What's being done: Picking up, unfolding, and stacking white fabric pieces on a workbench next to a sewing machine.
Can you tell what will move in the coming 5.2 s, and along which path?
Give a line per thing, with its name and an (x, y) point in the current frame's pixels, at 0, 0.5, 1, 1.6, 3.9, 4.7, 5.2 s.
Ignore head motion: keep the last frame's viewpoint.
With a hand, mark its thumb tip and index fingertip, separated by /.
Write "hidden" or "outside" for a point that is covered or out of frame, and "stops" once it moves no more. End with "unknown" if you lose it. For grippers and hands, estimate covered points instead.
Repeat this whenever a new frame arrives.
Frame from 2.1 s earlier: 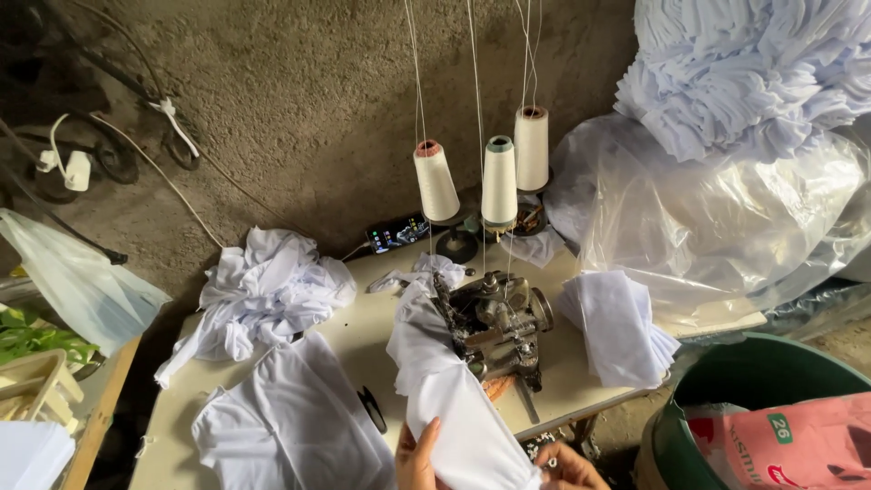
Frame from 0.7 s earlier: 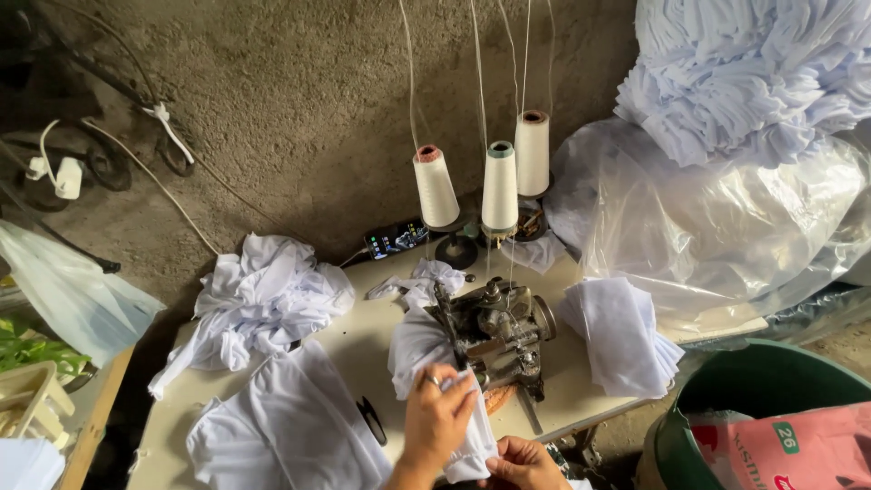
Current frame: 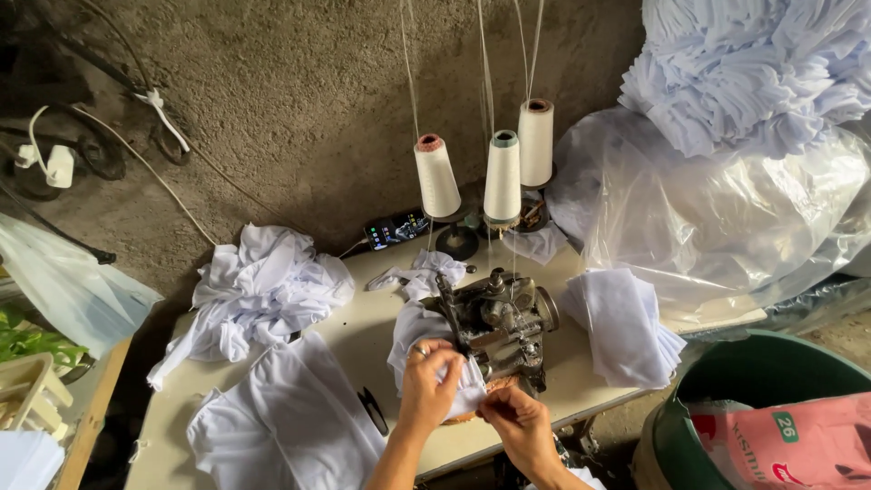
white fabric shorts piece: (433, 357) (435, 352) (433, 358) (423, 345) outside outside outside
left hand: (461, 360)/(459, 359) (446, 342)/(436, 325) (419, 321)/(425, 308) (391, 303)/(395, 309) outside outside outside
right hand: (481, 411)/(481, 403) (479, 384)/(474, 377) (482, 382)/(475, 381) (492, 384)/(482, 366) (377, 433)/(375, 431) (379, 476)/(371, 437) outside

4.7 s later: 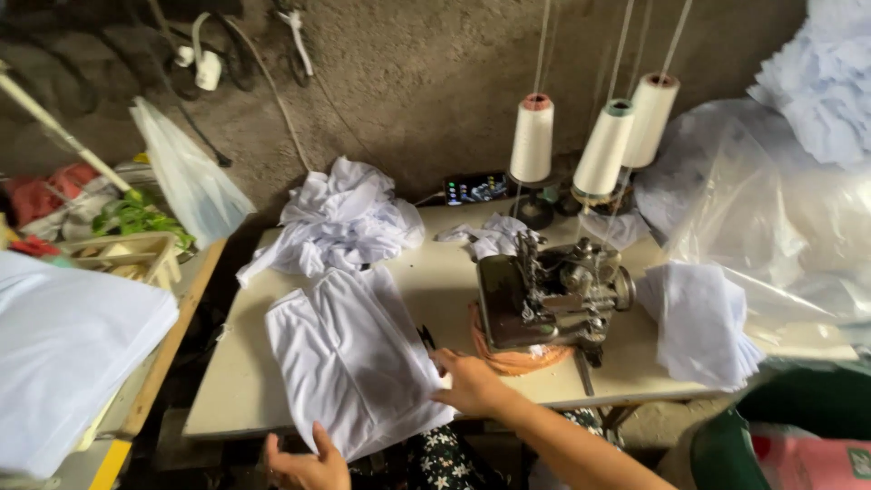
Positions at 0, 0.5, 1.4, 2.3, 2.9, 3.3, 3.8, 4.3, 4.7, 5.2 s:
white fabric shorts piece: hidden outside (473, 398) (450, 397) (437, 398) (474, 432) (451, 426) (460, 358) (505, 378) (507, 386)
left hand: (320, 427)/(279, 437) outside/(544, 481) (416, 309)/(387, 277) (441, 391)/(445, 395) (389, 375)/(402, 370) (458, 365)/(461, 370) (336, 427)/(339, 406) (404, 285)/(409, 271) (523, 330)/(524, 337) (533, 339)/(530, 345)
right hand: (437, 401)/(433, 366) outside (509, 423)/(497, 418) (453, 400)/(463, 396) (500, 402)/(491, 400) (490, 433)/(496, 354) (520, 433)/(519, 439) (576, 414)/(578, 417) (520, 402)/(508, 393) (532, 405)/(525, 401)

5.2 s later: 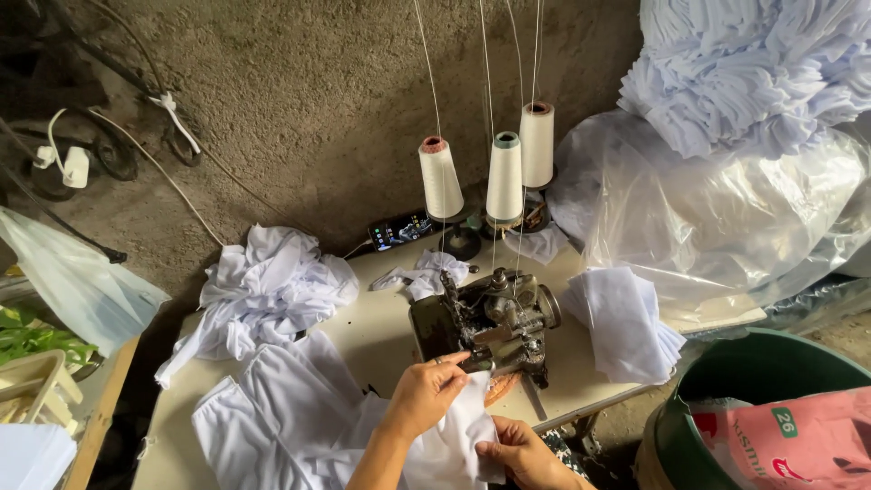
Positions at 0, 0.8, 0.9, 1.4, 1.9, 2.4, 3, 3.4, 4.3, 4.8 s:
white fabric shorts piece: (438, 438) (442, 441) (447, 441) (406, 436) (414, 482) stops
small white fabric strip: hidden hidden hidden hidden (612, 309) (620, 312) (736, 338) (550, 426) (472, 428) (487, 411)
left hand: (464, 378)/(463, 385) (452, 371)/(437, 379) (451, 373)/(435, 370) (492, 395)/(471, 357) (537, 398)/(537, 381) (614, 356)/(603, 348) (634, 376)/(609, 347) (560, 385)/(567, 387) (436, 397)/(438, 389) (418, 444)/(424, 439)
right hand: (477, 445)/(470, 442) (478, 455)/(468, 448) (480, 462)/(470, 454) (488, 452)/(481, 446) (610, 373)/(613, 370) (628, 368)/(627, 364) (713, 336)/(720, 322) (593, 440)/(563, 333) (524, 431)/(519, 431) (526, 385)/(519, 386)

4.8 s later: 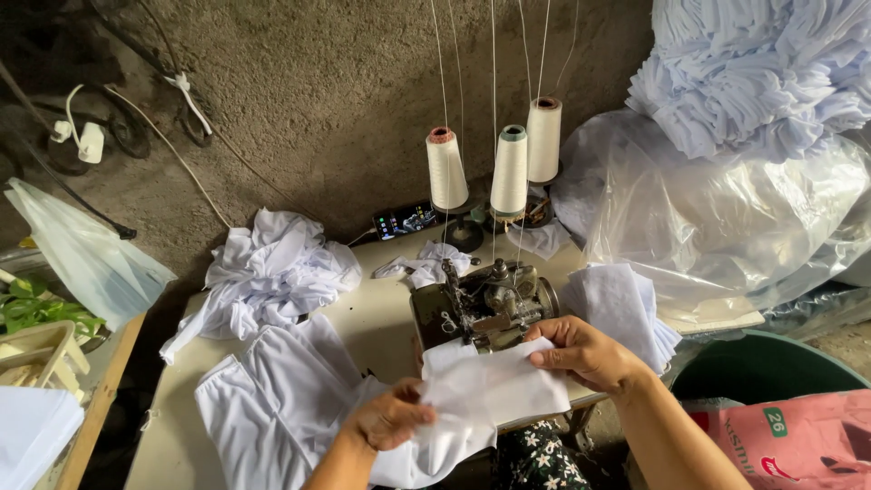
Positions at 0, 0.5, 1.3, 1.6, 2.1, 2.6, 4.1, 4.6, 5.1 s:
white fabric shorts piece: (422, 452) (422, 452) (422, 452) (422, 452) (436, 432) (408, 424) (425, 372) (424, 370) (419, 363)
small white fabric strip: (493, 387) (478, 413) (476, 407) (487, 406) (481, 418) (494, 442) (464, 366) (455, 348) (447, 331)
left hand: (424, 417)/(430, 412) (432, 364)/(433, 362) (433, 344)/(433, 338) (457, 334)/(454, 331) (457, 351)/(445, 341) (500, 383)/(475, 347) (455, 405)/(480, 370) (476, 382)/(476, 369) (473, 373)/(480, 360)
right hand: (531, 362)/(524, 364) (529, 445)/(517, 444) (511, 466)/(514, 467) (515, 467)/(530, 488) (503, 474)/(525, 484) (501, 480)/(502, 477) (492, 372)/(479, 361) (493, 372)/(479, 359) (493, 376)/(483, 370)

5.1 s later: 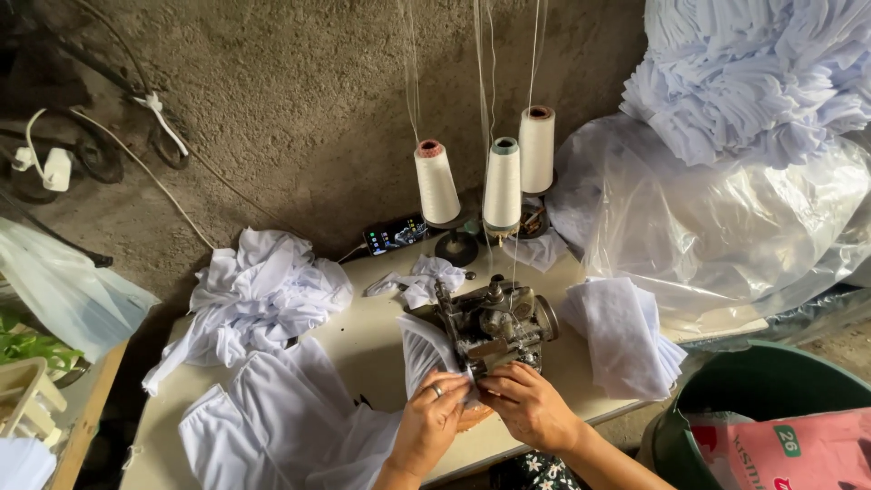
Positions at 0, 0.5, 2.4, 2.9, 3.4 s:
white fabric shorts piece: (401, 408) (396, 396) outside outside (414, 485)
left hand: (466, 398)/(473, 383) (464, 381)/(463, 378) outside outside/(450, 423) unknown
right hand: (487, 401)/(477, 395) (511, 447)/(499, 412) outside/(438, 489) (449, 473)/(449, 468) (488, 464)/(487, 455)

